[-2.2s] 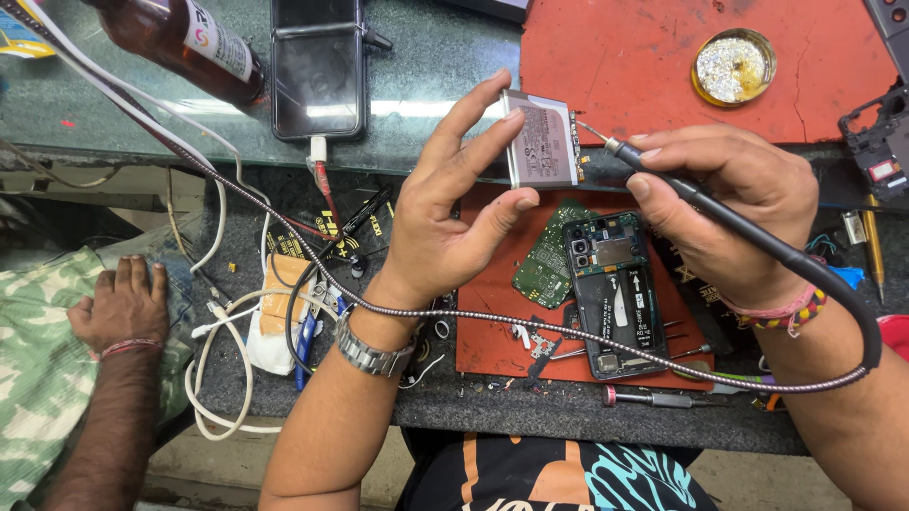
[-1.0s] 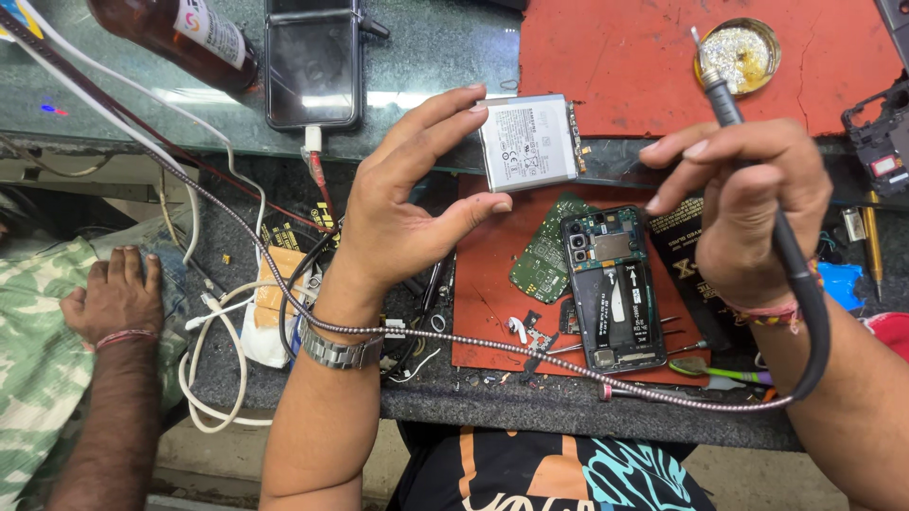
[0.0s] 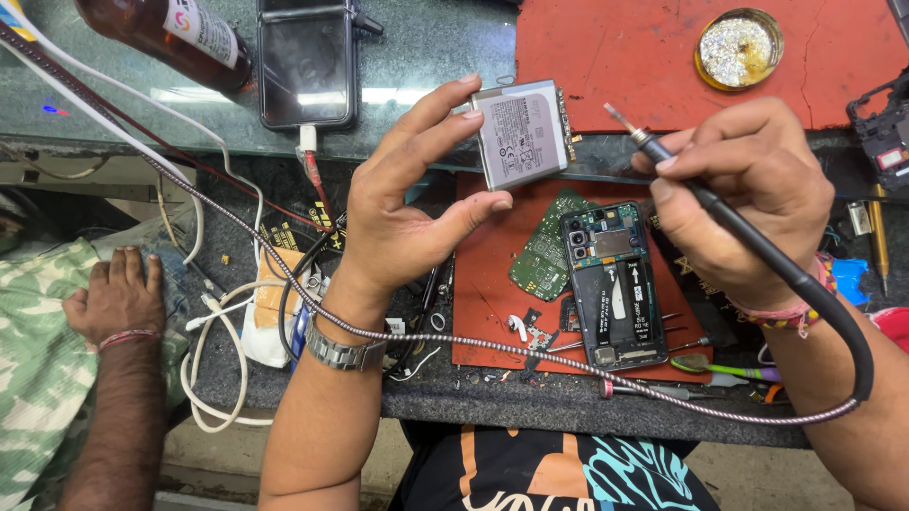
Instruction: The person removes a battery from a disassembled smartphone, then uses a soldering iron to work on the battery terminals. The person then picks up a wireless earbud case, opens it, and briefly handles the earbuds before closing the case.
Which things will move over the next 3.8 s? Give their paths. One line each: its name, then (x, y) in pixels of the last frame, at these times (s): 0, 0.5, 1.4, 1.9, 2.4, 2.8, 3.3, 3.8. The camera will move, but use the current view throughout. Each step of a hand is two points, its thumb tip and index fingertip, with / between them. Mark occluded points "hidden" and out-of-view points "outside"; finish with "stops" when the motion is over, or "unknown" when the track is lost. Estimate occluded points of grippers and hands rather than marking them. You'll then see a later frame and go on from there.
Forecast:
silver phone battery: (520, 135) (568, 198) (617, 226) (610, 216) (579, 171) (549, 142) (534, 138) (529, 134)
black soldering iron: (717, 209) (761, 190) (821, 210) (809, 206) (810, 214) (742, 216) (702, 237) (692, 234)
narrow battery circuit strip: (567, 126) (630, 194) (692, 231) (683, 220) (645, 158) (600, 126) (582, 116) (571, 111)
left hand: (506, 206)/(475, 122) (522, 276)/(500, 170) (542, 290)/(530, 195) (550, 285)/(549, 190) (536, 245)/(521, 152) (526, 210)/(499, 124) (524, 208)/(484, 121) (521, 201)/(479, 114)
right hand: (665, 176)/(674, 164) (678, 196)/(719, 150) (710, 240)/(794, 188) (705, 220)/(778, 176) (760, 210)/(761, 176) (703, 201)/(694, 180) (645, 212)/(667, 189) (636, 206)/(656, 186)

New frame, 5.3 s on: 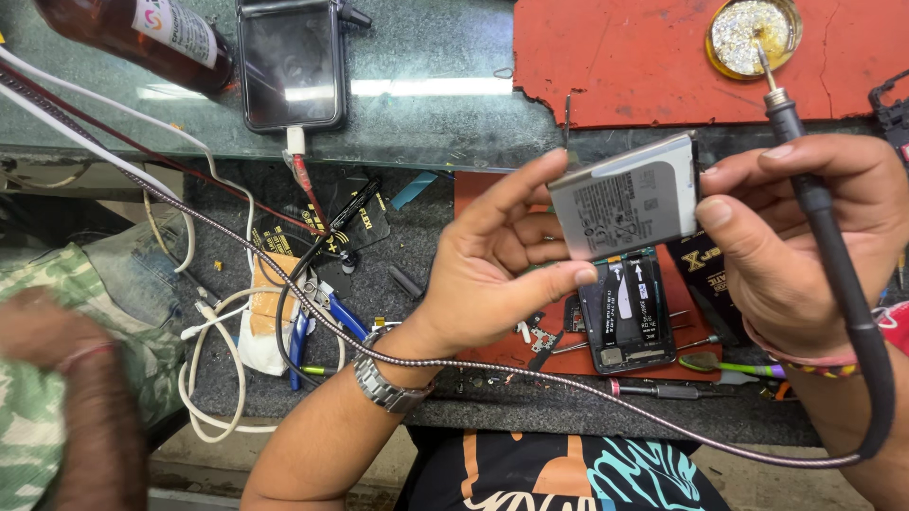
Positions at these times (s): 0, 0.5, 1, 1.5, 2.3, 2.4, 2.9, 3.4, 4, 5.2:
silver phone battery: (625, 199) (633, 208) (647, 234) (649, 248) (645, 243) (639, 227) (629, 221) (619, 226) (479, 99) (479, 94)
black soldering iron: (812, 199) (828, 191) (838, 199) (838, 201) (829, 201) (821, 199) (806, 225) (796, 233) (788, 229) (745, 217)
left hand: (576, 276)/(554, 166) (592, 293)/(572, 183) (620, 328)/(583, 231) (632, 342)/(585, 246) (627, 339)/(578, 235) (619, 323)/(573, 214) (578, 276)/(598, 177) (556, 266)/(596, 183) (484, 173)/(409, 71) (490, 145)/(434, 65)
right hand: (714, 203)/(775, 166) (734, 202)/(790, 177) (750, 212)/(799, 182) (751, 216)/(793, 186) (746, 217)/(787, 176) (747, 213)/(783, 174) (699, 219)/(762, 189) (687, 223)/(752, 201) (693, 207)/(751, 190) (666, 203)/(702, 176)

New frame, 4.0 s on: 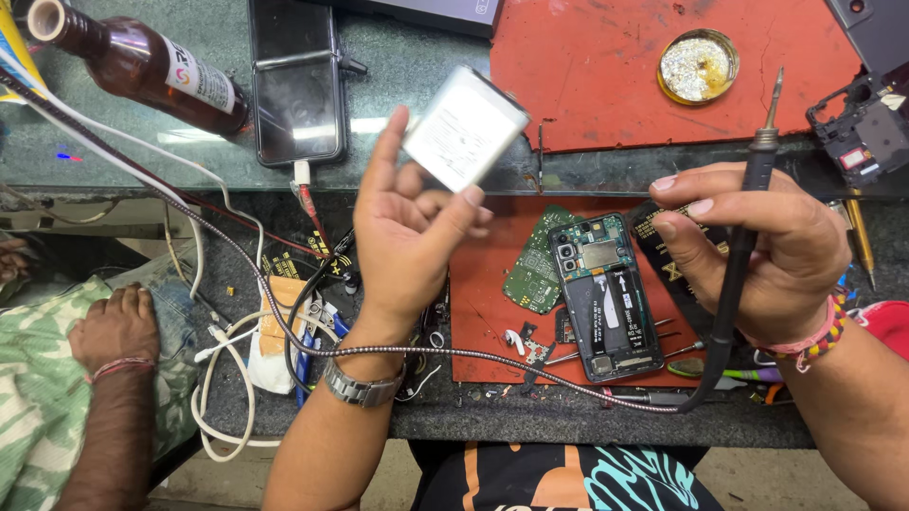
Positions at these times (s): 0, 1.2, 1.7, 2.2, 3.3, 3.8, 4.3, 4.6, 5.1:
silver phone battery: (464, 131) (464, 126) (420, 149) (495, 181) (467, 166) (471, 168) (471, 168) (470, 145) (476, 123)
black soldering iron: (743, 234) (706, 225) (705, 221) (828, 156) (828, 113) (824, 109) (826, 98) (843, 104) (671, 139)
left hand: (471, 196)/(401, 108) (477, 170)/(423, 103) (374, 156)/(387, 155) (415, 166)/(466, 175) (469, 183)/(438, 130) (475, 185)/(445, 131) (473, 183)/(444, 130) (473, 161)/(447, 106) (480, 116)/(457, 81)
right hand: (661, 218)/(706, 201) (636, 216)/(664, 190) (638, 217)/(666, 188) (768, 134)/(789, 112) (767, 94)/(793, 78) (766, 82)/(792, 78) (773, 75)/(797, 77) (791, 73)/(815, 68) (607, 127)/(625, 106)

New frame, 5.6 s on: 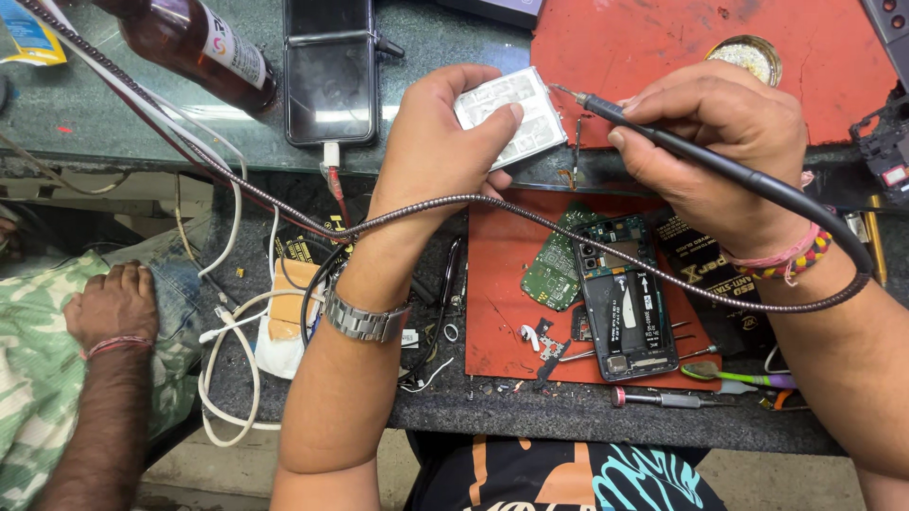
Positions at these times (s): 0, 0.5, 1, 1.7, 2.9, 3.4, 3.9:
black soldering iron: (689, 149) (683, 161) (682, 162) (681, 166) (679, 158) (699, 163) (694, 169)
right hand: (621, 128)/(635, 116) (617, 137)/(634, 124) (618, 139)/(634, 129) (621, 144)/(632, 132) (614, 136)/(630, 130) (633, 143)/(657, 143) (626, 149)/(652, 148)

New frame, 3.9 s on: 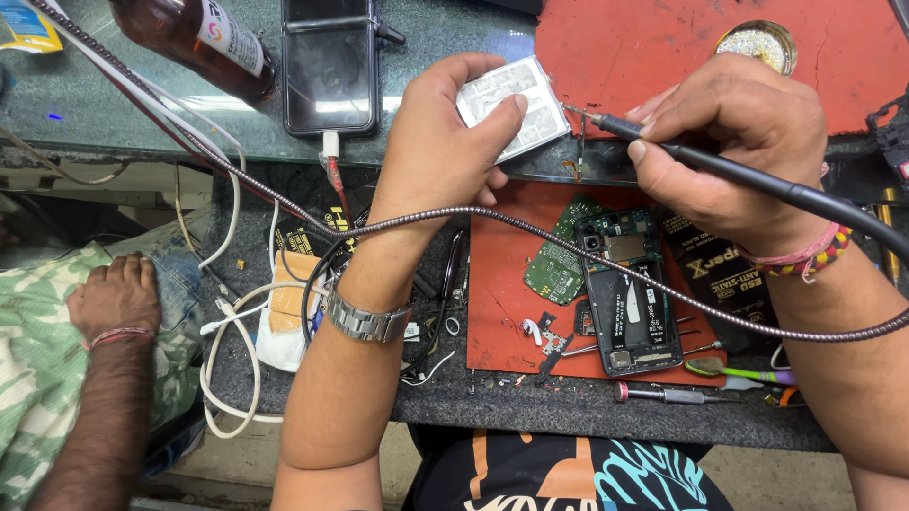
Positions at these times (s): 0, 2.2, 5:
left hand: (522, 100)/(507, 71) (594, 371)/(603, 331) outside
right hand: (634, 139)/(660, 139) (595, 209)/(607, 170) (665, 355)/(679, 342)

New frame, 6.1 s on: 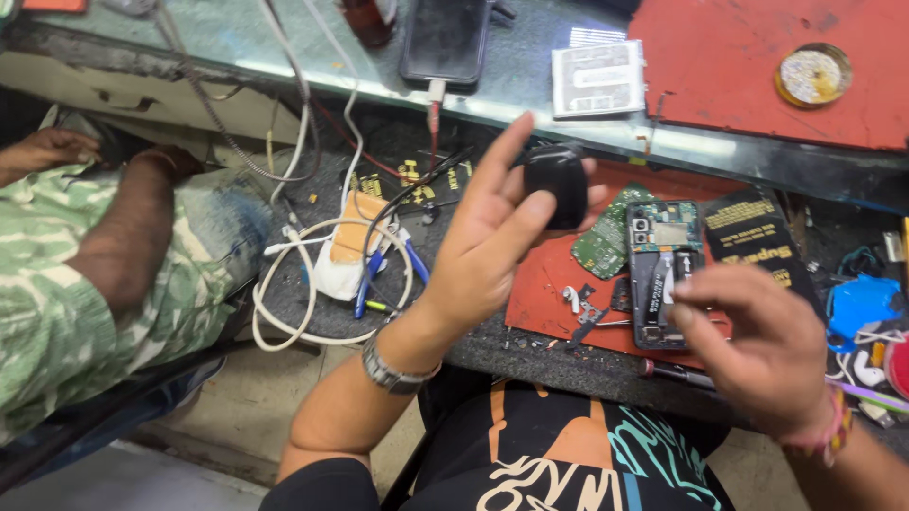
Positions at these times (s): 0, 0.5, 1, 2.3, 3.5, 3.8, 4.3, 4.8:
black earbud case: (555, 186) (666, 203) (662, 218) (663, 212) (652, 202) (652, 200) (658, 219) (663, 230)
black wireless earbud: hidden hidden hidden (660, 250) (720, 218) (722, 221) (655, 245) hidden
left hand: (531, 197)/(524, 114) (640, 236)/(663, 184) (626, 248)/(644, 209) (624, 260)/(633, 193) (619, 257)/(616, 179) (619, 254)/(615, 177) (629, 276)/(631, 189) (636, 282)/(655, 231)
right hand: (682, 310)/(685, 290) (660, 246)/(671, 201) (659, 262)/(669, 219) (697, 234)/(708, 212) (758, 221)/(720, 225) (758, 222)/(723, 224) (665, 266)/(672, 231) (674, 252)/(671, 228)

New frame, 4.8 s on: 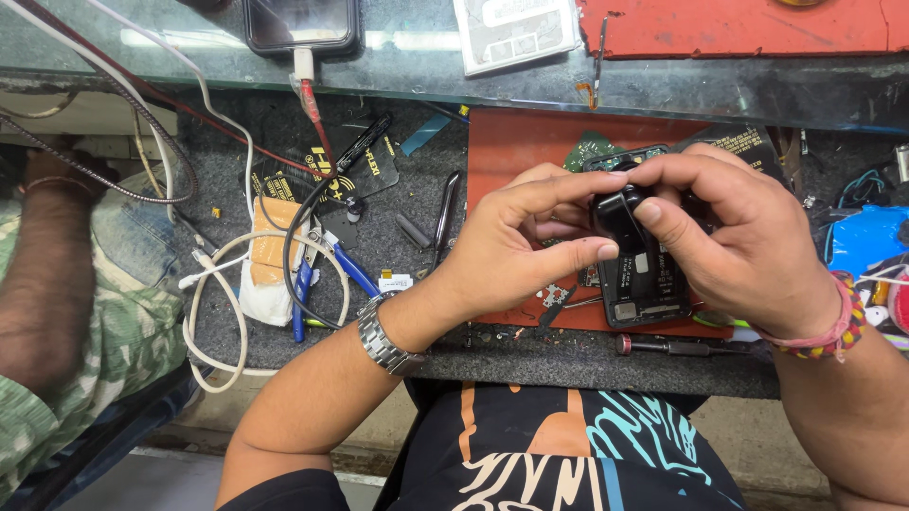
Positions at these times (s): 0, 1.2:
black earbud case: (621, 210) (609, 175)
left hand: (603, 252)/(619, 188) (588, 227)/(587, 136)
right hand: (645, 210)/(639, 180) (728, 172)/(741, 150)

